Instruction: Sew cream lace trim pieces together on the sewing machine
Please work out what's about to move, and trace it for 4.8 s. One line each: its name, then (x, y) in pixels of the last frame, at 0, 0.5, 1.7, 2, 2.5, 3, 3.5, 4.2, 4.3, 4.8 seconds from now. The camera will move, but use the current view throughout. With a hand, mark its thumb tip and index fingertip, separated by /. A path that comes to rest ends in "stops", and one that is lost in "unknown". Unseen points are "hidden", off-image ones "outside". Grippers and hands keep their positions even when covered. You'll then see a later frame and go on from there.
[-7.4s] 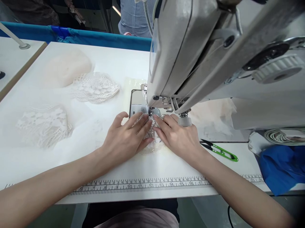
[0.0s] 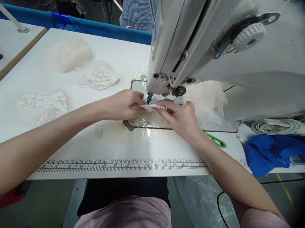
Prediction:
cream lace piece: (150, 107) (148, 109) (147, 103) (149, 109) (150, 107) (146, 103) (144, 99) (145, 98) (145, 98) (145, 96)
left hand: (147, 110)/(139, 117) (144, 123)/(150, 120) (144, 114)/(152, 107) (144, 111)/(151, 108) (148, 110)/(148, 113) (140, 123)/(149, 117) (145, 116)/(151, 110) (144, 118)/(150, 113) (144, 117)/(150, 113) (145, 114)/(150, 110)
right hand: (159, 106)/(154, 106) (156, 120)/(153, 123) (157, 110)/(151, 111) (157, 109)/(151, 110) (152, 110)/(151, 111) (154, 116)/(151, 118) (154, 111)/(151, 111) (153, 115)/(151, 110) (153, 115)/(151, 110) (154, 112)/(151, 107)

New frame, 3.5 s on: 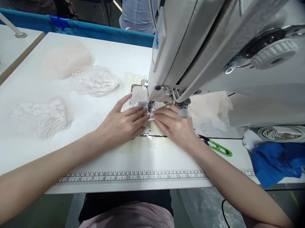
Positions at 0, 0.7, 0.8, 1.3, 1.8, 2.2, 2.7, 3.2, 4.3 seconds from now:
cream lace piece: (145, 106) (146, 106) (145, 106) (145, 103) (145, 100) (144, 96) (145, 123) (151, 125) (153, 125)
left hand: (146, 125)/(152, 117) (145, 126)/(151, 122) (145, 126)/(152, 121) (146, 123)/(151, 117) (146, 120)/(151, 115) (143, 117)/(147, 107) (137, 117)/(150, 114) (143, 129)/(154, 119) (149, 128)/(154, 114)
right hand: (156, 118)/(152, 118) (155, 123)/(152, 118) (155, 123)/(152, 118) (156, 120)/(152, 114) (156, 120)/(151, 112) (157, 119)/(153, 112) (160, 126)/(150, 127) (156, 119)/(154, 110) (157, 118)/(155, 110)

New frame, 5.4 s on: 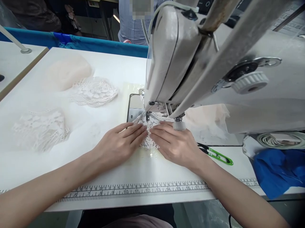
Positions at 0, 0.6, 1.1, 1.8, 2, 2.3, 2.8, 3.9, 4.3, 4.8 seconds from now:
cream lace piece: (149, 131) (147, 128) (146, 123) (145, 117) (144, 116) (143, 113) (144, 107) (135, 157) (131, 158) (130, 162)
left hand: (138, 138)/(148, 132) (139, 136)/(149, 131) (143, 140)/(148, 131) (144, 138)/(147, 127) (144, 138)/(147, 127) (145, 133)/(146, 121) (141, 126)/(143, 112) (141, 134)/(143, 128) (147, 134)/(142, 133) (139, 135)/(137, 141)
right hand: (157, 136)/(151, 135) (157, 133)/(149, 131) (154, 135)/(148, 131) (152, 133)/(149, 129) (152, 132)/(149, 128) (152, 130)/(148, 124) (159, 124)/(159, 123) (146, 145)/(145, 134) (147, 139)/(149, 132) (148, 139)/(149, 136)

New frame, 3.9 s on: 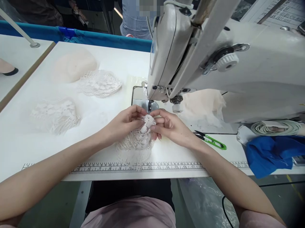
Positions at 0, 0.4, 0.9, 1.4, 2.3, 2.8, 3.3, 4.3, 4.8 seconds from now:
cream lace piece: (140, 138) (136, 138) (136, 141) (134, 140) (133, 142) (133, 142) (134, 146) (138, 125) (144, 119)
left hand: (145, 119)/(147, 114) (150, 119)/(146, 118) (143, 119)/(142, 124) (144, 119)/(143, 124) (144, 121)/(143, 125) (144, 123)/(145, 124) (146, 129)/(155, 127) (146, 126)/(152, 124) (149, 127)/(155, 120)
right hand: (149, 127)/(148, 119) (150, 123)/(152, 117) (151, 123)/(152, 120) (154, 123)/(150, 122) (152, 127)/(147, 122) (149, 125)/(148, 125) (153, 135)/(155, 140) (149, 117)/(149, 120) (161, 112)/(161, 114)

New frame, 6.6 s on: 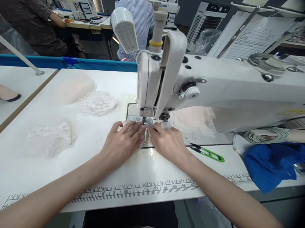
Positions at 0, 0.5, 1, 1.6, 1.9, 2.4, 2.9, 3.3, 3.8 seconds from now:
cream lace piece: (142, 130) (142, 125) (141, 129) (140, 127) (141, 127) (138, 126) (137, 125) stops
right hand: (156, 133)/(149, 128) (152, 132)/(147, 129) (152, 133)/(147, 136) (149, 126)/(148, 127) (148, 128)/(146, 128) (154, 139)/(145, 136) (155, 135)/(146, 129) (155, 135)/(147, 131) (156, 132)/(148, 128)

